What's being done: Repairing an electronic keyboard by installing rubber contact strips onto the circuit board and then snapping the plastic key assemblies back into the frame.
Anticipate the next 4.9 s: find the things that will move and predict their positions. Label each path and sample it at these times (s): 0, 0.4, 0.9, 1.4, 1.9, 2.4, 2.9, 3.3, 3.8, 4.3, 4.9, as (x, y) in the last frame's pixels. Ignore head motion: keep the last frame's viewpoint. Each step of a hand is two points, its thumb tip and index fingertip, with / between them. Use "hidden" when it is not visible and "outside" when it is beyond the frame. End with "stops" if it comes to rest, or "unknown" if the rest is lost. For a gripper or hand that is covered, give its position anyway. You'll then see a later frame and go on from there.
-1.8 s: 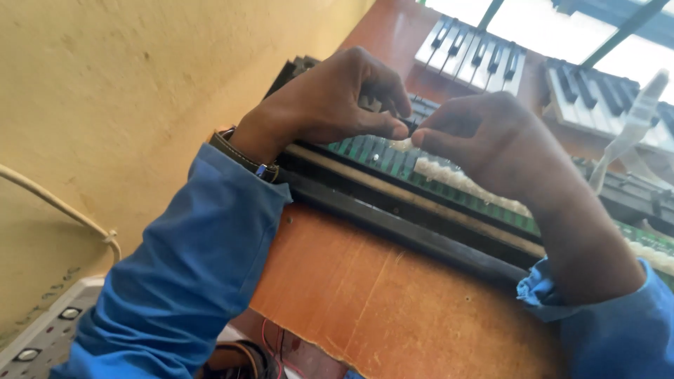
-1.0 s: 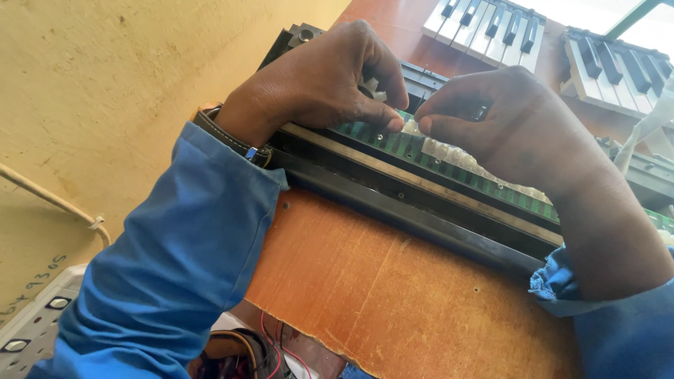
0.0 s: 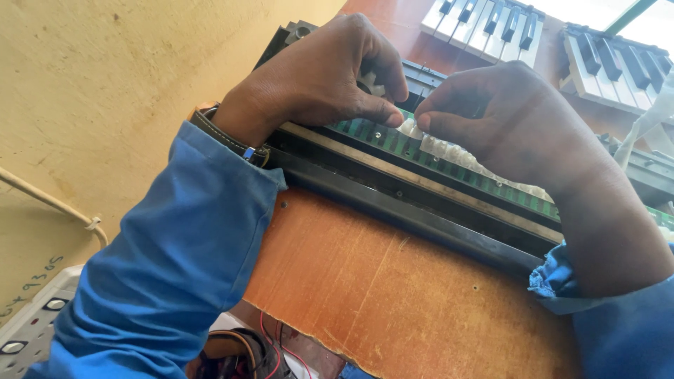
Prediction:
white rubber contact strip: (408, 126) (406, 129) (381, 119) (345, 103) (339, 102) (363, 113) (373, 110) (379, 106) (378, 111) (370, 114) (361, 111)
left hand: (405, 127)/(398, 111) (405, 129)/(400, 109) (362, 130)/(386, 95) (323, 111)/(348, 73) (293, 96)/(323, 50) (350, 121)/(377, 83) (360, 112)/(382, 75) (375, 92)/(389, 56) (372, 104)/(387, 62) (360, 113)/(379, 89) (346, 123)/(373, 77)
right hand: (418, 119)/(417, 128) (416, 124)/(418, 137) (411, 125)/(415, 140) (412, 111)/(406, 116) (389, 134)/(386, 126) (389, 132)/(387, 122) (391, 132)/(386, 117) (403, 124)/(388, 113) (405, 121)/(390, 113) (403, 123)/(387, 105) (388, 135)/(380, 111)

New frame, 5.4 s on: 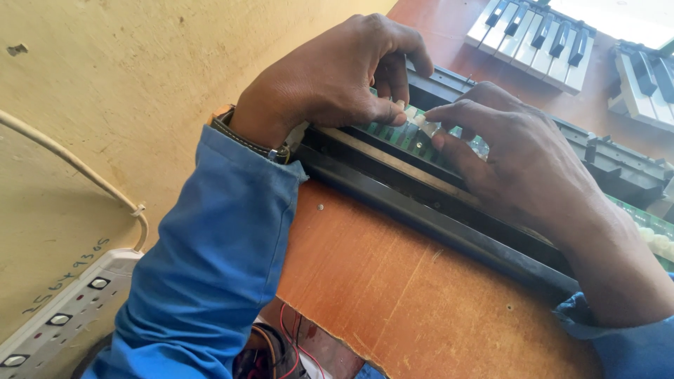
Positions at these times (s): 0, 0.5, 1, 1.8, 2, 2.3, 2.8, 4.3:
white rubber contact strip: (413, 115) (406, 117) (408, 118) (415, 130) (414, 130) (393, 120) (375, 103) (362, 96)
left hand: (405, 121)/(425, 87) (393, 125)/(423, 89) (398, 121)/(421, 89) (415, 128)/(419, 119) (416, 131)/(417, 119) (378, 132)/(403, 97) (358, 113)/(389, 66) (359, 94)/(379, 54)
right hand: (434, 138)/(426, 121) (433, 140)/(423, 123) (433, 140)/(424, 121) (428, 145)/(421, 122) (424, 139)/(422, 120) (422, 134)/(421, 129) (422, 129)/(423, 123) (391, 115)/(382, 97)

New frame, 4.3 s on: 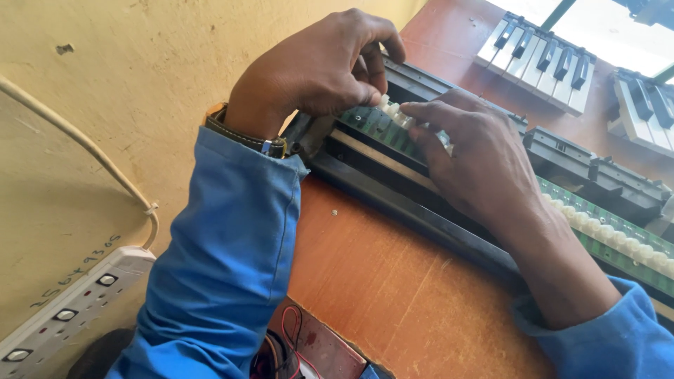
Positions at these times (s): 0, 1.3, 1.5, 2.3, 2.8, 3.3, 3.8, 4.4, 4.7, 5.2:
white rubber contact strip: (390, 108) (391, 112) (388, 115) (379, 118) (375, 117) (382, 121) (353, 114) (353, 114) (353, 114) hidden
black keyboard frame with green circuit board: (542, 211) (542, 211) (542, 211) (542, 211) (542, 211) (542, 211) (542, 211) (542, 211) (542, 211) (579, 248)
left hand: (379, 106)/(399, 69) (378, 94)/(397, 66) (370, 111)/(398, 66) (372, 115)/(399, 60) (360, 99)/(387, 53) (376, 96)/(393, 37) (511, 92)/(531, 47) (523, 128)/(519, 92) (663, 167)/(663, 109) outside
right hand: (410, 128)/(401, 110) (408, 128)/(401, 111) (403, 133)/(398, 116) (387, 121)/(385, 110) (388, 128)/(387, 111) (439, 95)/(420, 77) (601, 189)/(570, 171) outside outside outside

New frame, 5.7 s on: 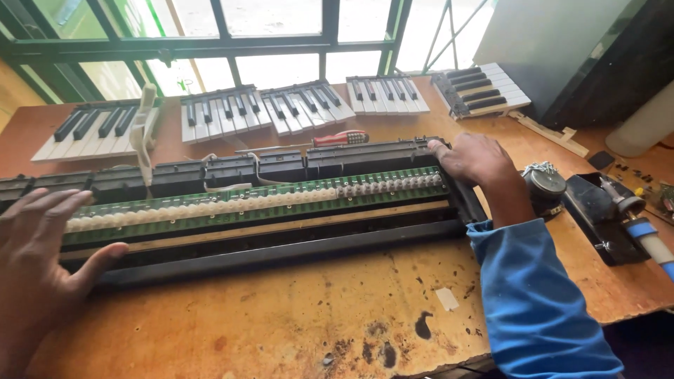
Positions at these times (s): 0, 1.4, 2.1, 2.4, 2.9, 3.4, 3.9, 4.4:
black keyboard frame with green circuit board: (221, 216) (211, 204) stops
black and white key assembly: (481, 91) (476, 80) (469, 87) (472, 86) (488, 42) (428, 113) (405, 179) (401, 194)
single white piano key: (551, 134) (522, 115) (522, 113) (510, 115) (543, 73) (509, 90) (465, 129) (460, 139)
left hand: (119, 247)/(85, 196) (465, 112)/(475, 91) (460, 103)/(465, 86) (454, 95)/(465, 79) (409, 47)/(440, 41) (335, 115)/(366, 119) (349, 164)/(360, 159) (344, 185)/(358, 178)
right hand: (429, 141)/(459, 167) (516, 125)/(527, 126) (534, 131)/(520, 127) (525, 133)/(536, 118) (551, 103)/(545, 91) (475, 97)/(454, 110) (433, 155)/(439, 158) (437, 172)/(442, 173)

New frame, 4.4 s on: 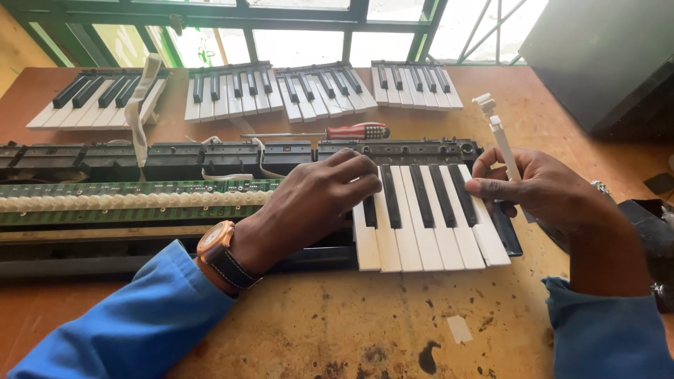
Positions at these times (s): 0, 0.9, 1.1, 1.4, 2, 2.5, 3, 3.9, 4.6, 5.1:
black and white key assembly: (423, 207) (421, 206) (420, 206) (419, 205) (416, 205) (391, 205) (383, 205) stops
single white piano key: (505, 153) (501, 149) (495, 151) (495, 151) (501, 147) (473, 148) (484, 146) (480, 177) (474, 195) (473, 187)
left hand: (358, 193)/(376, 188) (338, 198)/(374, 177) (370, 230)/(360, 182) (394, 288)/(369, 209) (392, 274)/(367, 211) (368, 274)/(340, 207) (359, 274)/(327, 202) (467, 112)/(425, 110) (457, 138)/(439, 145) (451, 121)/(432, 137)
right hand: (470, 187)/(474, 187) (472, 177)/(472, 181) (468, 180)/(473, 192) (467, 183)/(474, 193) (479, 158)/(474, 174) (451, 177)/(449, 180) (488, 154)/(482, 174) (464, 172)/(476, 169) (448, 192)/(470, 188) (448, 185)/(474, 185)

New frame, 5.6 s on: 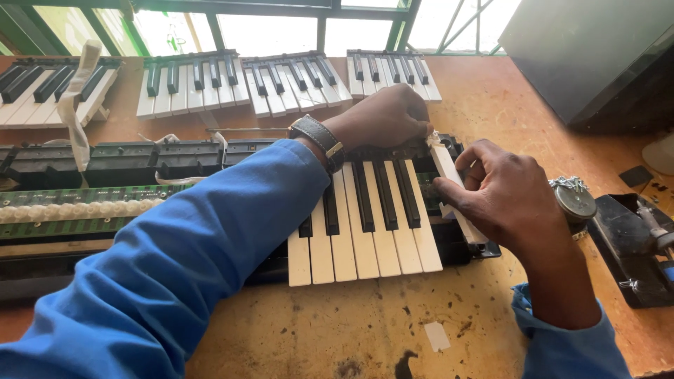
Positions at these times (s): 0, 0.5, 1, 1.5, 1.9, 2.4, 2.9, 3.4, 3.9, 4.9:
left hand: (432, 128)/(412, 141) (433, 138)/(425, 142) (434, 132)/(422, 143) (430, 120)/(411, 138) (436, 137)/(416, 145) (443, 116)/(412, 136) (443, 122)/(411, 138) (441, 133)/(417, 144) (428, 117)/(409, 134) (410, 122)/(410, 140)
right hand: (435, 183)/(457, 182) (426, 191)/(455, 188) (443, 194)/(464, 193) (441, 183)/(456, 181) (437, 198)/(457, 195) (438, 210)/(458, 204) (437, 203)/(453, 204) (431, 204)/(451, 202) (434, 196)/(454, 190) (436, 199)/(443, 183)

